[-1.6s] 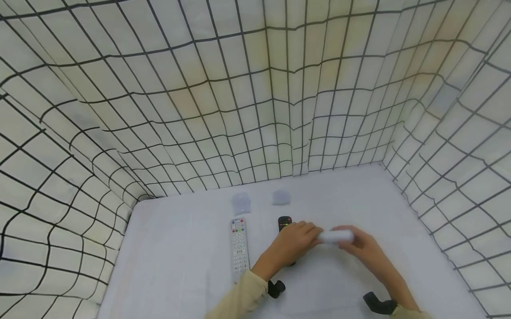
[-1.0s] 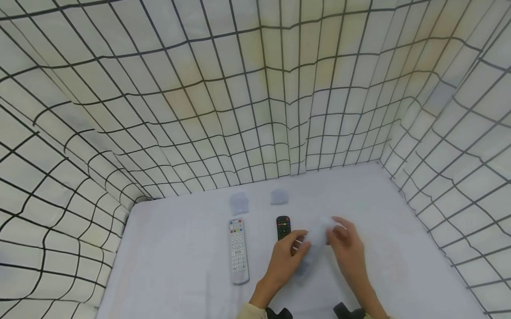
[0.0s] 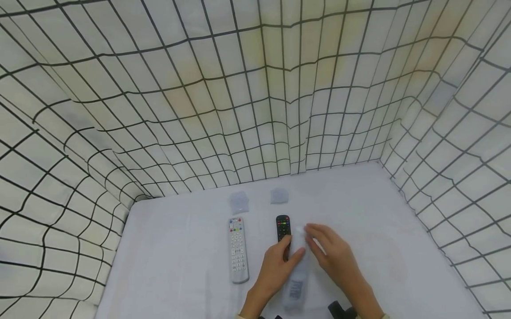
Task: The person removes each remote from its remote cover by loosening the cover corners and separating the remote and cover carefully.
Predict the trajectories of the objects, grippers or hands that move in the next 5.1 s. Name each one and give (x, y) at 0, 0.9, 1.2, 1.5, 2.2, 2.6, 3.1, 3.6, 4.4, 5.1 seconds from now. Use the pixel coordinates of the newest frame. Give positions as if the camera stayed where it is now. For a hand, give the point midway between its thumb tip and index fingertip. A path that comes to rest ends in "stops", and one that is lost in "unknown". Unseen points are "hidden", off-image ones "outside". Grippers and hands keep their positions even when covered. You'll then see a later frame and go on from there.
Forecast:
white remote control: (298, 268) (297, 275) (297, 276) (296, 276) (295, 280) (297, 282) (300, 285) (296, 285) (292, 271) (295, 276)
translucent remote cover: (298, 268) (297, 275) (297, 276) (296, 276) (295, 280) (297, 282) (300, 285) (296, 285) (292, 271) (295, 276)
left hand: (292, 244) (293, 250) (293, 252) (292, 252) (290, 257) (292, 260) (295, 267) (292, 266) (283, 254) (286, 253)
right hand: (295, 233) (303, 235) (304, 235) (304, 236) (302, 238) (303, 242) (301, 250) (297, 250) (289, 242) (293, 241)

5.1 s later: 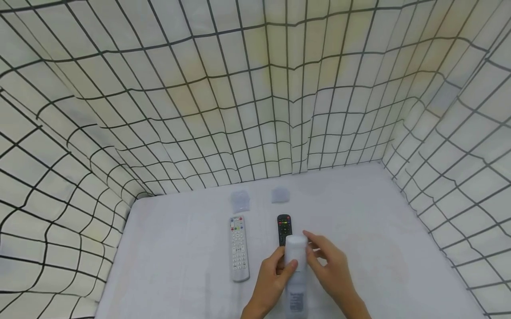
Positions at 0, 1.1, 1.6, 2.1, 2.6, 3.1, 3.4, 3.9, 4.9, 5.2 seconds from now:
white remote control: (296, 275) (299, 280) (302, 279) (300, 275) (298, 262) (299, 271) (300, 273) (297, 272) (305, 261) (312, 248)
translucent remote cover: (296, 275) (299, 280) (302, 279) (300, 275) (298, 262) (299, 271) (300, 273) (297, 272) (305, 261) (312, 248)
left hand: (287, 252) (289, 258) (292, 256) (291, 255) (287, 246) (279, 238) (278, 242) (273, 240) (283, 240) (291, 238)
right hand: (294, 240) (299, 240) (297, 241) (297, 237) (288, 246) (287, 249) (287, 251) (285, 253) (295, 254) (303, 248)

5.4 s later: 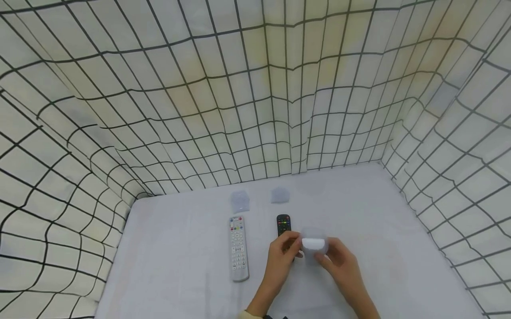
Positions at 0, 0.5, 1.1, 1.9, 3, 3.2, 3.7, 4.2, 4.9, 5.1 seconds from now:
white remote control: (314, 245) (316, 251) (320, 253) (320, 252) (316, 249) (317, 248) (324, 235) stops
translucent remote cover: (314, 245) (316, 253) (318, 256) (318, 258) (315, 256) (316, 254) (320, 240) (318, 238) stops
left hand: (293, 236) (295, 237) (299, 239) (297, 248) (297, 244) (296, 244) (292, 250) (291, 254) (285, 247) (282, 250)
right hand: (305, 246) (312, 240) (318, 244) (316, 251) (311, 232) (313, 229) (328, 214) (330, 212) stops

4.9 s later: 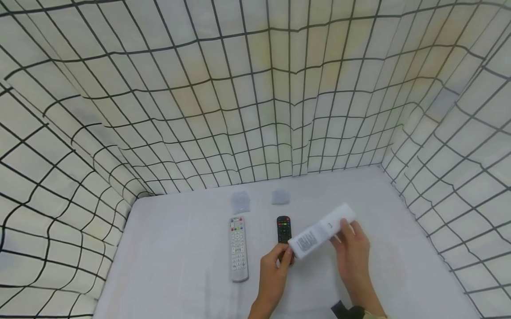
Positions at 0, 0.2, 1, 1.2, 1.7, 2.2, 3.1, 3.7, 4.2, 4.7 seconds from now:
white remote control: (322, 231) (322, 234) (321, 234) (322, 235) (323, 236) (321, 240) (318, 247) stops
translucent remote cover: (317, 235) (317, 237) (317, 238) (317, 238) (318, 241) (318, 247) (315, 254) stops
left hand: (285, 248) (282, 251) (281, 254) (283, 252) (281, 248) (294, 239) (294, 246) (291, 253) stops
right hand: (332, 214) (332, 215) (330, 215) (331, 215) (331, 214) (325, 215) (318, 217) stops

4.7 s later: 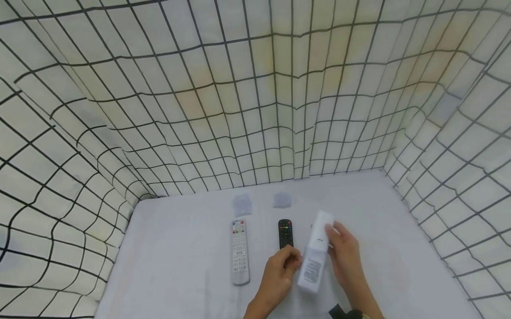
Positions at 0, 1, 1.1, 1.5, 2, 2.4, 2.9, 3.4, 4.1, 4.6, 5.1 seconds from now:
white remote control: (316, 251) (306, 257) (304, 256) (295, 246) (291, 246) (289, 245) (286, 243) (282, 243) (283, 241) (281, 240) (275, 239)
translucent remote cover: (315, 258) (306, 264) (304, 264) (296, 254) (294, 253) (293, 252) (290, 251) (286, 250) (288, 248) (289, 244) (283, 245)
left hand: (292, 260) (294, 243) (292, 241) (280, 231) (279, 229) (276, 227) (270, 225) (264, 223) (264, 223) (261, 225) (253, 224)
right hand: (316, 219) (301, 227) (300, 230) (297, 243) (294, 248) (295, 251) (295, 255) (294, 259) (295, 252) (286, 259) (280, 261)

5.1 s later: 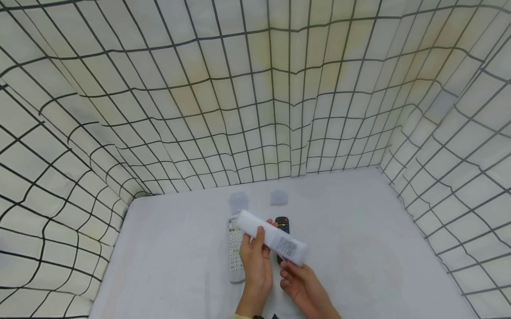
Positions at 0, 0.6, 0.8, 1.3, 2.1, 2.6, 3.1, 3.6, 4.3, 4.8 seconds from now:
white remote control: (271, 237) (265, 237) (265, 237) (267, 236) (264, 236) (259, 233) (255, 231) (252, 233) stops
translucent remote cover: (280, 243) (275, 245) (276, 246) (278, 245) (278, 248) (275, 247) (275, 249) (271, 252) (272, 257) (273, 260)
left hand: (250, 222) (242, 221) (242, 221) (245, 219) (245, 219) (239, 217) (236, 216) stops
right hand: (277, 258) (274, 262) (274, 263) (281, 251) (287, 248) (288, 250) (289, 253) (273, 255) (276, 263) (277, 265)

